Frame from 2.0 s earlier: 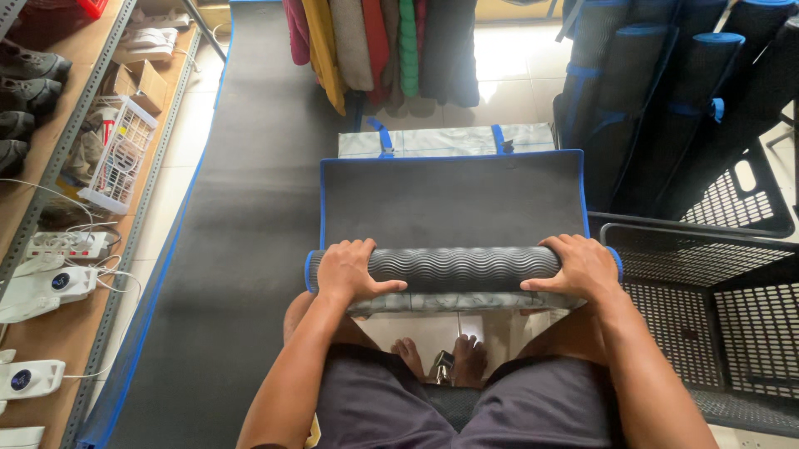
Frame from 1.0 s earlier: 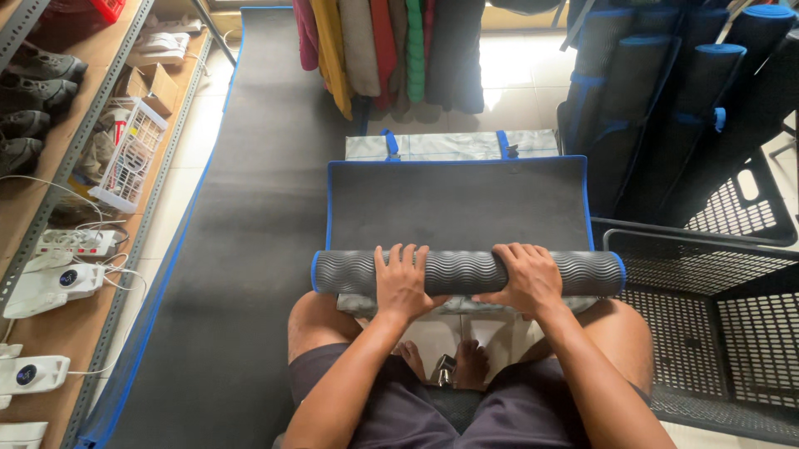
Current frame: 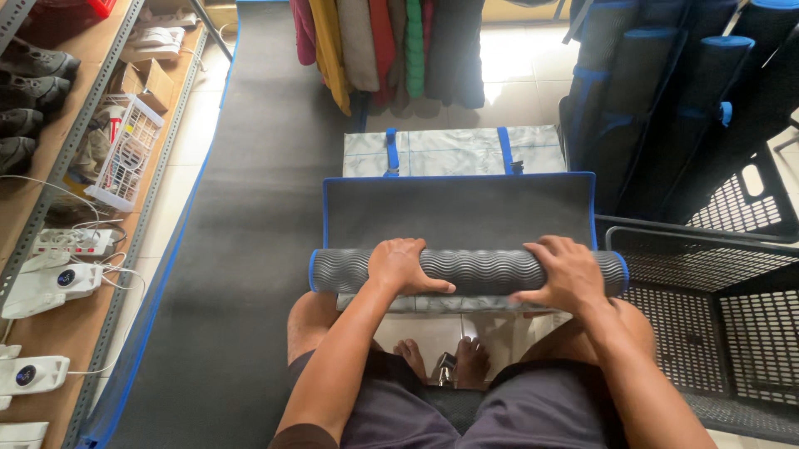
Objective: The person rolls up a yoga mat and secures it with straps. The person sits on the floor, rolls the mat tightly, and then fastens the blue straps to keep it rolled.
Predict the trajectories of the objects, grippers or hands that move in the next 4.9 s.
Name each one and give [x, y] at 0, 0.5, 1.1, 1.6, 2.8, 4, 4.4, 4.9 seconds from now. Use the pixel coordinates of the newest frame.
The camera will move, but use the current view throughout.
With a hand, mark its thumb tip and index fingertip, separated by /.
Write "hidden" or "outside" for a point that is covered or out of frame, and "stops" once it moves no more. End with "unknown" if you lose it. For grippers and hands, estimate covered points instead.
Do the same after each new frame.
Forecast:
left hand: [451, 292]/[419, 259] [432, 289]/[406, 250] [401, 291]/[373, 249] [401, 293]/[367, 262] [452, 291]/[439, 249] [441, 308]/[433, 253] [398, 302]/[376, 255] [396, 295]/[373, 250]
right hand: [514, 301]/[528, 246] [528, 295]/[554, 251] [526, 299]/[557, 246] [534, 290]/[549, 252] [480, 302]/[488, 249] [466, 297]/[483, 255] [468, 295]/[481, 251] [531, 299]/[550, 248]

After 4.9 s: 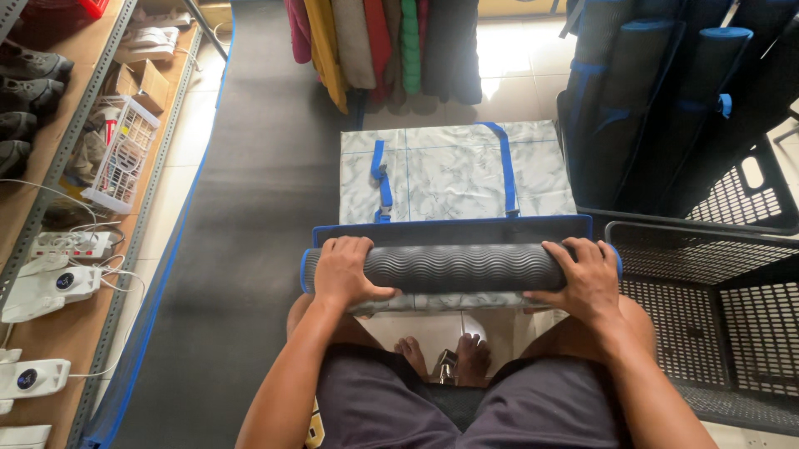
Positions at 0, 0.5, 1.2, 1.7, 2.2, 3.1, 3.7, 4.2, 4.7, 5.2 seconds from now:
black yoga mat with blue trim and straps: [461, 267] [457, 268] [455, 255] [457, 265] [452, 265] [436, 255] stops
left hand: [394, 295]/[370, 249] [391, 294]/[367, 250] [393, 273]/[371, 241] [392, 288]/[373, 234] [373, 289]/[357, 243] [433, 283]/[381, 226] [476, 285]/[492, 231] [477, 280]/[496, 232] [477, 279]/[492, 229] [480, 280]/[491, 228]
right hand: [530, 296]/[548, 244] [534, 293]/[545, 243] [525, 265]/[540, 239] [525, 286]/[539, 243] [524, 294]/[536, 238] [511, 281]/[518, 243] [507, 286]/[522, 248] [496, 274]/[516, 265] [502, 270]/[518, 264] [502, 274]/[510, 259]

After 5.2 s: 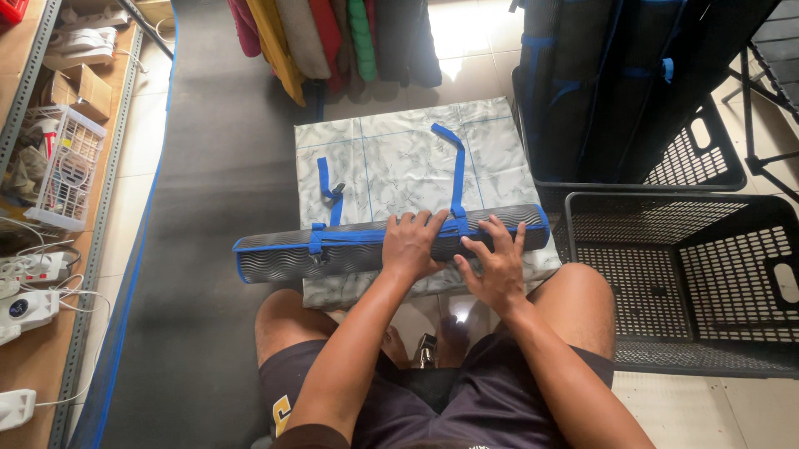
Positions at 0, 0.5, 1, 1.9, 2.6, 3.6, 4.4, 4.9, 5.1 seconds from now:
black yoga mat with blue trim and straps: [393, 246] [393, 245] [395, 248] [404, 274] [391, 228] [388, 247] stops
left hand: [439, 264]/[444, 212] [438, 264]/[444, 211] [426, 250]/[465, 221] [419, 283]/[452, 269] [416, 247]/[439, 193] [442, 262]/[464, 226] [459, 264]/[458, 242] [456, 265]/[459, 248] [452, 259]/[458, 250]
right hand: [457, 257]/[464, 241] [463, 257]/[465, 247] [465, 260]/[468, 252] [475, 230]/[456, 224] [459, 254]/[454, 273] [473, 245]/[463, 260] [477, 238]/[471, 250] [479, 237]/[469, 240] [475, 240]/[466, 245]

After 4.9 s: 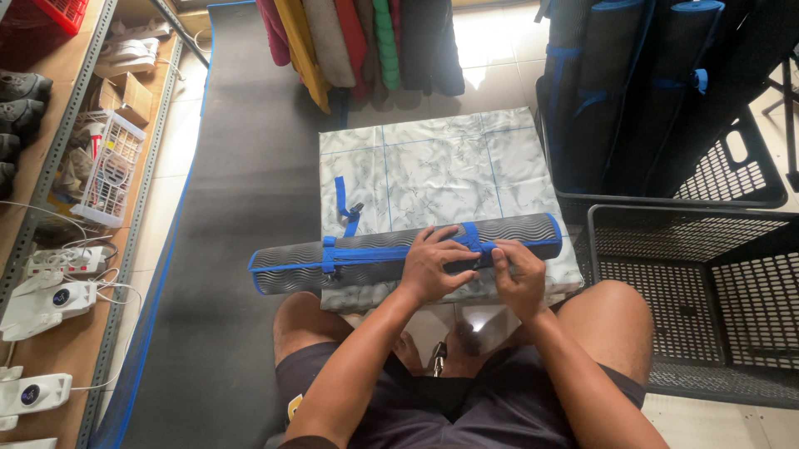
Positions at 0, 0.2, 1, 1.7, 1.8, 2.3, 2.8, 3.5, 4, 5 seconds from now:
left hand: [474, 275]/[478, 257] [470, 268]/[477, 259] [467, 259]/[475, 248] [472, 250]/[468, 245] [470, 250]/[465, 246] [467, 237]/[466, 234] [464, 241]/[459, 240] [469, 264]/[467, 257] [468, 256]/[469, 244] [469, 253]/[473, 246]
right hand: [498, 248]/[488, 250] [494, 250]/[484, 255] [474, 274]/[484, 256] [472, 268]/[488, 266] [472, 268]/[487, 269] [469, 270]/[486, 274] [470, 269]/[491, 273] [472, 263]/[487, 260] [468, 264]/[485, 257] [484, 266]/[486, 253]

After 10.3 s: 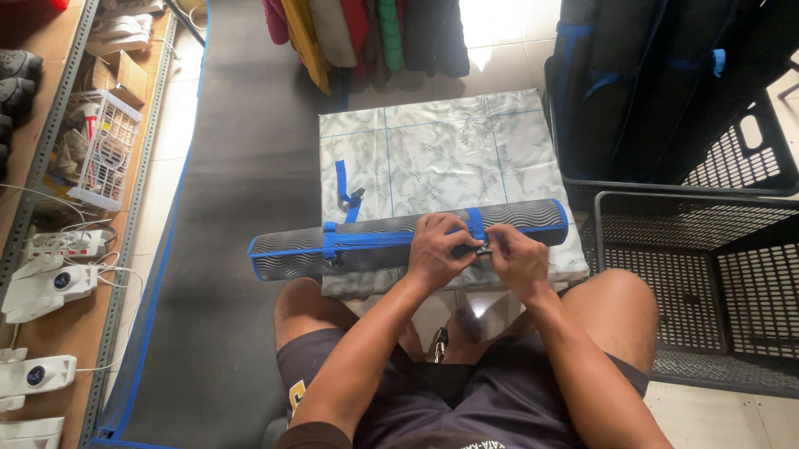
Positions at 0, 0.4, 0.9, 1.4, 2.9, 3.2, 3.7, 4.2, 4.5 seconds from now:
left hand: [473, 253]/[475, 245] [475, 255]/[477, 245] [479, 258]/[475, 247] [487, 247]/[474, 246] [478, 256]/[486, 249] [476, 254]/[482, 248] [485, 266]/[485, 251] [467, 253]/[458, 199] [397, 270]/[399, 215]
right hand: [492, 237]/[485, 233] [493, 238]/[488, 234] [492, 242]/[488, 234] [493, 238]/[491, 232] [494, 237]/[492, 230] [496, 231]/[492, 228] [502, 234]/[493, 222] [501, 254]/[501, 201] [494, 257]/[503, 200]

